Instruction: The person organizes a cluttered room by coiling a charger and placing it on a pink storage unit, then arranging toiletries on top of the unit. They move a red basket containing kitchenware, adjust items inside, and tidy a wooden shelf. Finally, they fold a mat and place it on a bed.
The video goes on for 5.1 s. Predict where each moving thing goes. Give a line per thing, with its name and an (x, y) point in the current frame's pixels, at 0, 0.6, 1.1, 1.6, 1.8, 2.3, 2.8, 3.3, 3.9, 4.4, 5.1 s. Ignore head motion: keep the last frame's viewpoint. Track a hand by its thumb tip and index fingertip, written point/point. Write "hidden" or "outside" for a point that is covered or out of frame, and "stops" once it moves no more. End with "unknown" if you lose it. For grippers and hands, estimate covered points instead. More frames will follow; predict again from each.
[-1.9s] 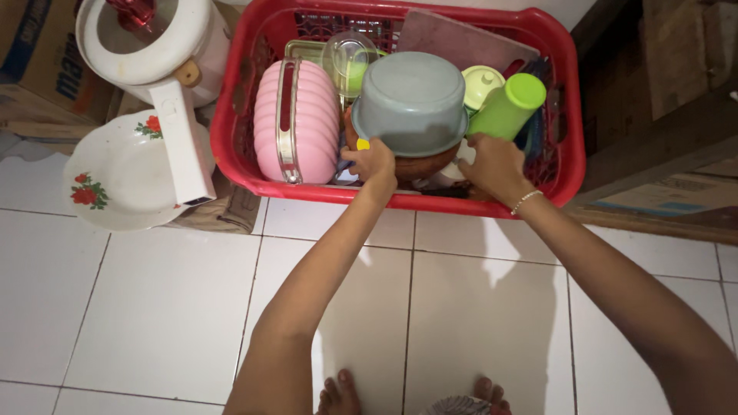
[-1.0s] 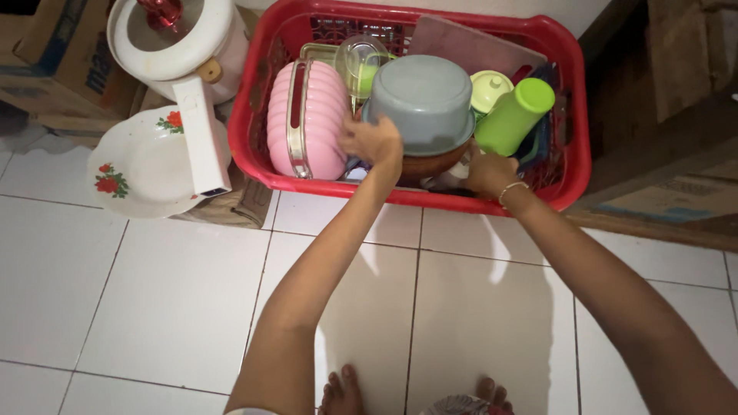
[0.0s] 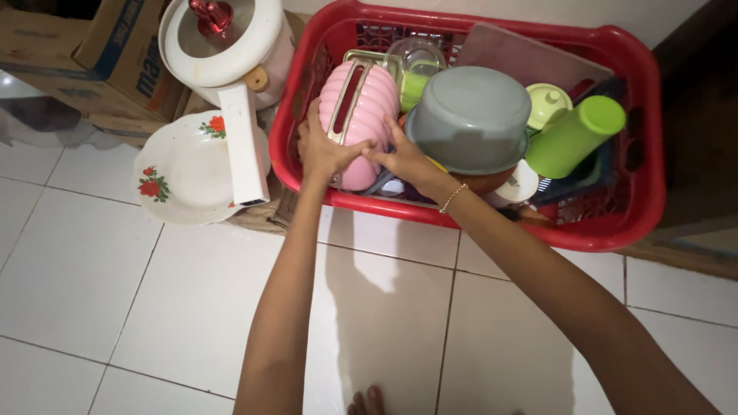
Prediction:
gray pot with yellow handle: (469, 118) (469, 118) (469, 118) (469, 118) (469, 118) (468, 114) (472, 60) (466, 72) (462, 75) (488, 73) (486, 60)
pink ribbed container: (357, 119) (352, 113) (354, 103) (352, 103) (340, 120) stops
clear plastic bowl: (415, 63) (415, 63) (419, 57) (446, 26) (439, 83) (401, 106) (417, 115) (424, 130) (417, 143) (419, 120) (427, 114)
purple bowl: hidden hidden hidden hidden hidden hidden (474, 128) (474, 128) (445, 128) (460, 129) (459, 92)
left hand: (371, 146)/(315, 97) (378, 137)/(311, 95) (379, 138)/(314, 94) (379, 130)/(315, 85) (414, 87)/(370, 78) (372, 73)/(381, 92) (397, 88)/(393, 99) (399, 108)/(404, 123) (393, 118)/(390, 134) (383, 105)/(407, 120) (395, 98)/(404, 120)
right hand: (366, 150)/(388, 115) (406, 86)/(403, 62) (414, 65)/(445, 45) (446, 29)/(476, 13) (458, 69)/(458, 60) (469, 185)/(450, 106) (492, 117)/(486, 47) (484, 122)/(476, 86) (454, 132)/(438, 110) (467, 140)/(471, 112) (454, 113)/(450, 89)

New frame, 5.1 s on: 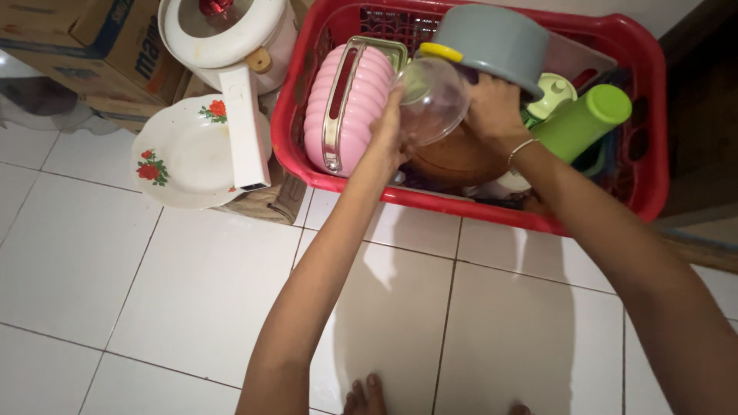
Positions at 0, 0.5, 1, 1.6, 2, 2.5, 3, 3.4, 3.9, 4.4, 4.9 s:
gray pot with yellow handle: (490, 46) (489, 41) (483, 62) (468, 86) (468, 82) (462, 97) stops
clear plastic bowl: (431, 101) (433, 129) hidden hidden hidden hidden hidden hidden hidden hidden hidden
purple bowl: (464, 78) (454, 80) (449, 112) hidden hidden hidden hidden hidden hidden hidden hidden
left hand: (398, 85)/(407, 107) (424, 108)/(391, 118) (446, 129)/(418, 110) (430, 97)/(412, 62) (455, 118)/(453, 79) (390, 96)/(391, 63) (379, 154)/(370, 119) (387, 160)/(381, 138) (469, 172)/(473, 162) (554, 162)/(552, 143) (563, 151)/(563, 129)
right hand: (457, 100)/(454, 76) (467, 96)/(456, 61) (456, 133)/(443, 96) (465, 138)/(460, 78) (468, 143)/(457, 95) (471, 153)/(452, 115) (461, 166)/(460, 141) (448, 201)/(454, 193) (481, 185)/(485, 180) (645, 171)/(643, 165) outside

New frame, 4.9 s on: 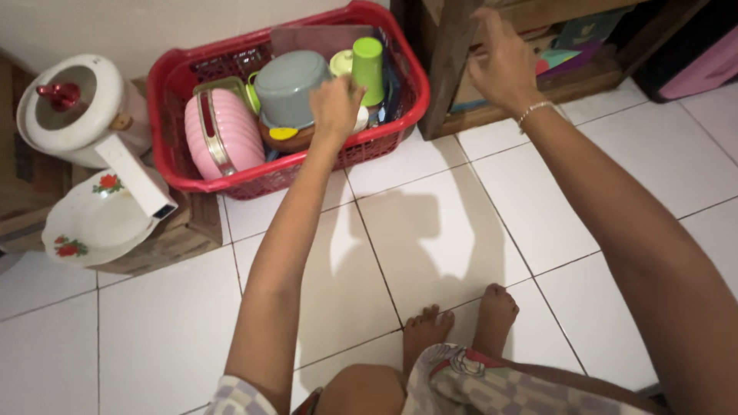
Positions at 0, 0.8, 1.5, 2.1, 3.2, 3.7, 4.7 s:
brown cardboard box with blue stripe: (473, 86) (473, 86) (473, 86) (473, 86) (473, 86) (496, 78) (491, 86)
left hand: (362, 91)/(355, 78) (485, 51)/outside (493, 82)/(506, 41) (497, 75)/(502, 39) (501, 91)/(482, 58) (494, 87)/(450, 63) (462, 67)/(457, 77)
right hand: (473, 60)/(477, 18) (558, 62)/outside (571, 104)/(606, 51) (590, 100)/(633, 49) (560, 97)/(587, 52) (544, 80)/(567, 53) (533, 55)/(544, 44)

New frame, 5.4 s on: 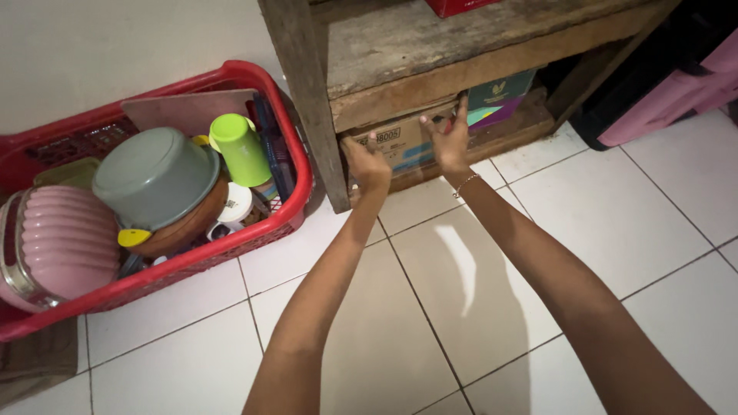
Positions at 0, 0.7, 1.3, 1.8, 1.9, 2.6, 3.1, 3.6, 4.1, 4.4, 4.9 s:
brown cardboard box with blue stripe: (398, 146) (382, 149) stops
purple multicolored box: (491, 114) (491, 114) (488, 97) (486, 106) (485, 106) (491, 116) (484, 121) (479, 126) (473, 121) (452, 133) (452, 133)
dark green box: (499, 90) (499, 90) (489, 80) (490, 83) (491, 81) (494, 92) (493, 93) (494, 93) (474, 100) stops
left hand: (373, 133)/(344, 133) (472, 151)/(459, 147) (483, 127)/(437, 116) (489, 122)/(439, 110) (486, 122)/(437, 110) (487, 139)/(449, 112) (489, 144)/(451, 114) (494, 143)/(452, 112) (472, 137)/(463, 125) (454, 125)/(442, 125) (428, 98)/(422, 97)
right hand: (422, 118)/(466, 95) (503, 93)/(514, 91) (519, 83)/(515, 83) (507, 89)/(518, 82) (507, 91)/(518, 82) (520, 83)/(534, 81) (517, 87)/(533, 68) (515, 91)/(527, 76) (515, 98)/(524, 77) (501, 88)/(497, 87) (521, 72)/(520, 69)

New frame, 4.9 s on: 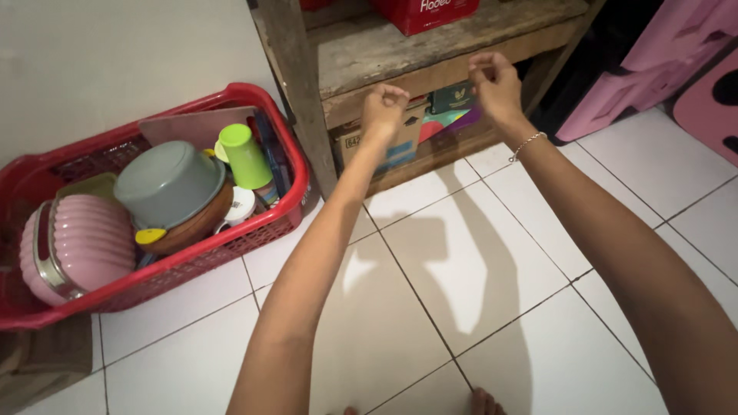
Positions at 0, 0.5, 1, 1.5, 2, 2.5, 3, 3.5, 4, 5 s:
left hand: (406, 99)/(402, 99) (460, 159)/(458, 156) (649, 198)/(643, 201) outside outside outside outside outside outside unknown
right hand: (473, 70)/(473, 68) (603, 112)/(589, 149) outside outside outside unknown

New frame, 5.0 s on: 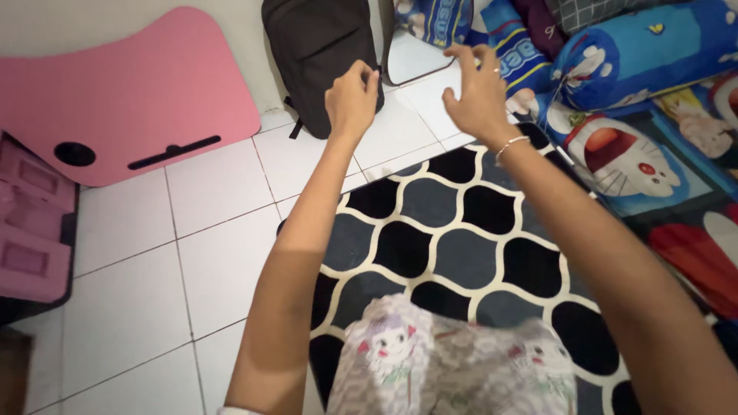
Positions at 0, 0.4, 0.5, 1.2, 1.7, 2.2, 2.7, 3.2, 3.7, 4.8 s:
left hand: (378, 73)/(372, 84) (374, 56)/(367, 60) (376, 52)/(370, 52) (382, 51)/(388, 42) (388, 47)/(391, 36) (397, 42)/(386, 43) (397, 26)/(384, 41) (427, 23)/(411, 40) (457, 33)/(446, 47) (616, 99)/(608, 100)
right hand: (449, 91)/(451, 52) (464, 75)/(467, 36) (462, 69)/(464, 31) (478, 42)/outside (482, 44)/(491, 7) (483, 47)/(489, 11) (489, 39)/(496, 9) (520, 38)/(528, 11) (572, 76)/(583, 50) outside

